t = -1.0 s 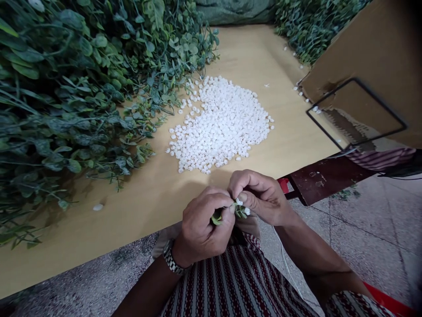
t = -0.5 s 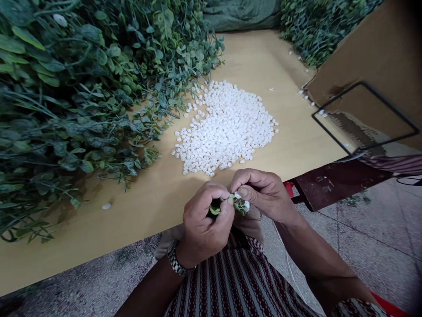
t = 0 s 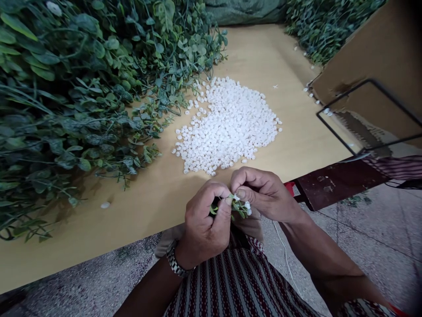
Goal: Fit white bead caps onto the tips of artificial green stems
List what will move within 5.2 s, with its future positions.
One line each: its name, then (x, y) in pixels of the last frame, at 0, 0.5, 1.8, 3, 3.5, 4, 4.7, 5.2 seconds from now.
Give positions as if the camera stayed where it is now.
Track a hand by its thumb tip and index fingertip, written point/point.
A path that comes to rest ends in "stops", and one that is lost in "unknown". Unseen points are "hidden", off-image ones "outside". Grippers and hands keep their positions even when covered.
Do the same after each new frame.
green artificial sprig with white caps: (233, 207) (234, 205) (243, 211) hidden hidden hidden hidden hidden
white bead cap: (236, 197) (234, 196) (242, 204) hidden hidden hidden hidden hidden
left hand: (228, 198)/(233, 205) (227, 195)/(233, 203) (234, 206)/(246, 211) unknown
right hand: (234, 192)/(237, 198) (233, 189)/(235, 195) (244, 203)/(243, 204) (255, 162)/(253, 164) unknown

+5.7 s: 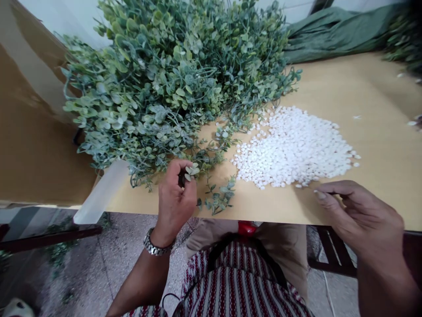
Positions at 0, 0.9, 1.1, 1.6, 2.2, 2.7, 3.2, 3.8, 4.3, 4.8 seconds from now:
green artificial sprig: (189, 173) (248, 222) (271, 230) (287, 237) (290, 243) (286, 246) (283, 246) (283, 242) (282, 239) (278, 238)
white bead cap: (316, 192) (267, 205) (285, 213) (305, 222) (308, 232) (302, 231) (297, 231) (292, 230) (290, 227) (283, 211)
left hand: (190, 178)/(192, 171) (242, 204)/(245, 206) (270, 211)/(274, 216) (288, 223)/(298, 235) (292, 229)/(298, 241) (286, 231)/(293, 240) (282, 230)/(286, 239) (278, 226)/(282, 240) (273, 223)/(280, 237) (276, 213)/(283, 222)
right hand: (317, 196)/(318, 192) (267, 205)/(268, 205) (285, 212)/(285, 210) (305, 221)/(306, 222) (310, 230)/(308, 231) (303, 229)/(303, 231) (299, 229)/(298, 230) (293, 228)/(292, 230) (290, 224)/(290, 227) (302, 218)/(297, 211)

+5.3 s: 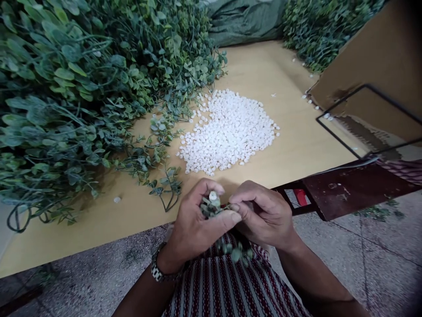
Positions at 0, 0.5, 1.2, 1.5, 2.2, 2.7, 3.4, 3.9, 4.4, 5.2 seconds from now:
green artificial sprig: (218, 211) (212, 199) (224, 210) (225, 214) (225, 216) (225, 215) (213, 202) (207, 200) (219, 208) (212, 197)
white bead cap: (213, 195) (208, 191) (217, 207) (220, 210) (222, 211) (223, 209) (207, 194) (199, 192) (212, 213) (203, 203)
white bead cap: hidden (241, 161) (242, 200) (243, 205) (242, 208) (239, 209) (227, 187) (212, 179) (225, 204) (215, 193)
left hand: (233, 207)/(225, 205) (221, 193)/(225, 198) (233, 202)/(243, 207) (236, 205)/(242, 214) (234, 207)/(240, 215) (234, 205)/(238, 218) (222, 193)/(223, 199) (212, 188)/(212, 190) (235, 207)/(236, 205) (222, 193)/(227, 195)
right hand: (233, 206)/(230, 208) (247, 165)/(242, 167) (243, 198)/(242, 204) (244, 202)/(240, 206) (244, 206)/(240, 209) (240, 208)/(238, 209) (250, 231)/(242, 207) (244, 239)/(236, 238) (234, 205)/(232, 205) (250, 163)/(247, 166)

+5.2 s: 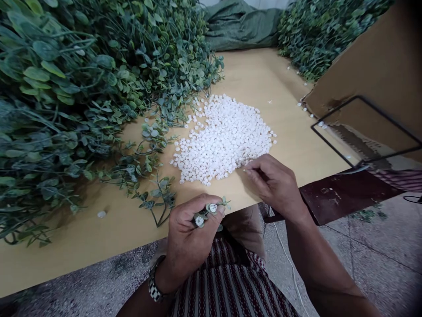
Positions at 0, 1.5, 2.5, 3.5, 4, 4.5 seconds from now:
green artificial sprig: (210, 213) (221, 210) (222, 208) (220, 210) (218, 233) hidden
white bead cap: (199, 220) (214, 217) (218, 215) (217, 218) (202, 234) hidden
white bead cap: (212, 208) (225, 204) (227, 201) (225, 203) (218, 225) hidden
white bead cap: (245, 169) (237, 194) (237, 196) (233, 199) (236, 227) hidden
left hand: (220, 207)/(226, 211) (227, 206)/(228, 222) (228, 208)/(233, 215) (224, 205)/(231, 217) (238, 238)/(242, 242) (236, 228)/(233, 226)
right hand: (249, 174)/(246, 176) (241, 195)/(245, 200) (241, 198)/(242, 202) (234, 207)/(233, 206) (259, 204)/(253, 206) (251, 210)/(247, 209)

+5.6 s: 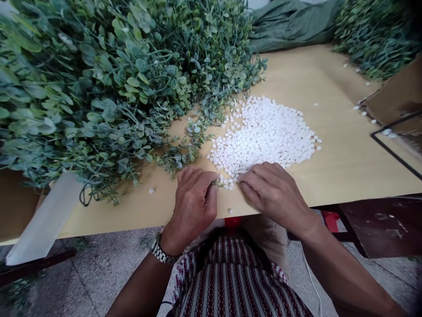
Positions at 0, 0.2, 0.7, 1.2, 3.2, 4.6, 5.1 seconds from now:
green artificial sprig: (215, 182) (212, 185) (211, 189) (217, 193) (206, 208) (237, 199) (238, 198)
left hand: (212, 184)/(218, 184) (214, 183)/(218, 186) (210, 184)/(218, 185) (213, 188)/(222, 187) (203, 195)/(208, 191) (249, 191)/(264, 204) (248, 193)/(258, 208)
right hand: (243, 181)/(242, 184) (242, 189)/(241, 188) (237, 189)/(233, 191) (235, 186)/(237, 191) unknown

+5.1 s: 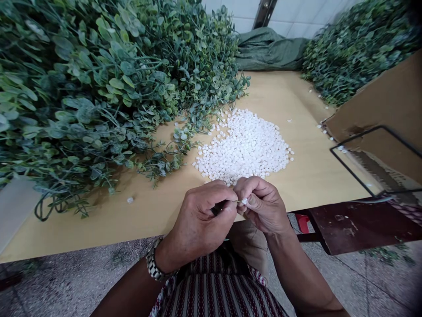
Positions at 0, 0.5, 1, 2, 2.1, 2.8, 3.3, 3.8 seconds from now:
green artificial sprig: (223, 207) (224, 212) (225, 212) (219, 210) (220, 209) (200, 202) (184, 202) (204, 207)
white bead cap: (245, 202) (243, 202) (242, 202) (212, 196) (212, 196) (184, 197) (168, 197) (195, 203)
white bead cap: hidden hidden hidden hidden hidden hidden (215, 188) (223, 201)
left hand: (232, 202)/(241, 217) (232, 203)/(239, 223) (234, 203)/(241, 218) (211, 199)/(218, 200) (218, 204)/(220, 198) (204, 199)/(204, 199) (186, 195)/(188, 196) (212, 204)/(217, 207)
right hand: (246, 198)/(245, 200) (245, 200)/(244, 201) (243, 201)/(243, 200) (225, 215)/(226, 209) (225, 208)/(225, 210) (232, 208)/(227, 198) (223, 199)/(216, 200) (223, 199)/(222, 201)

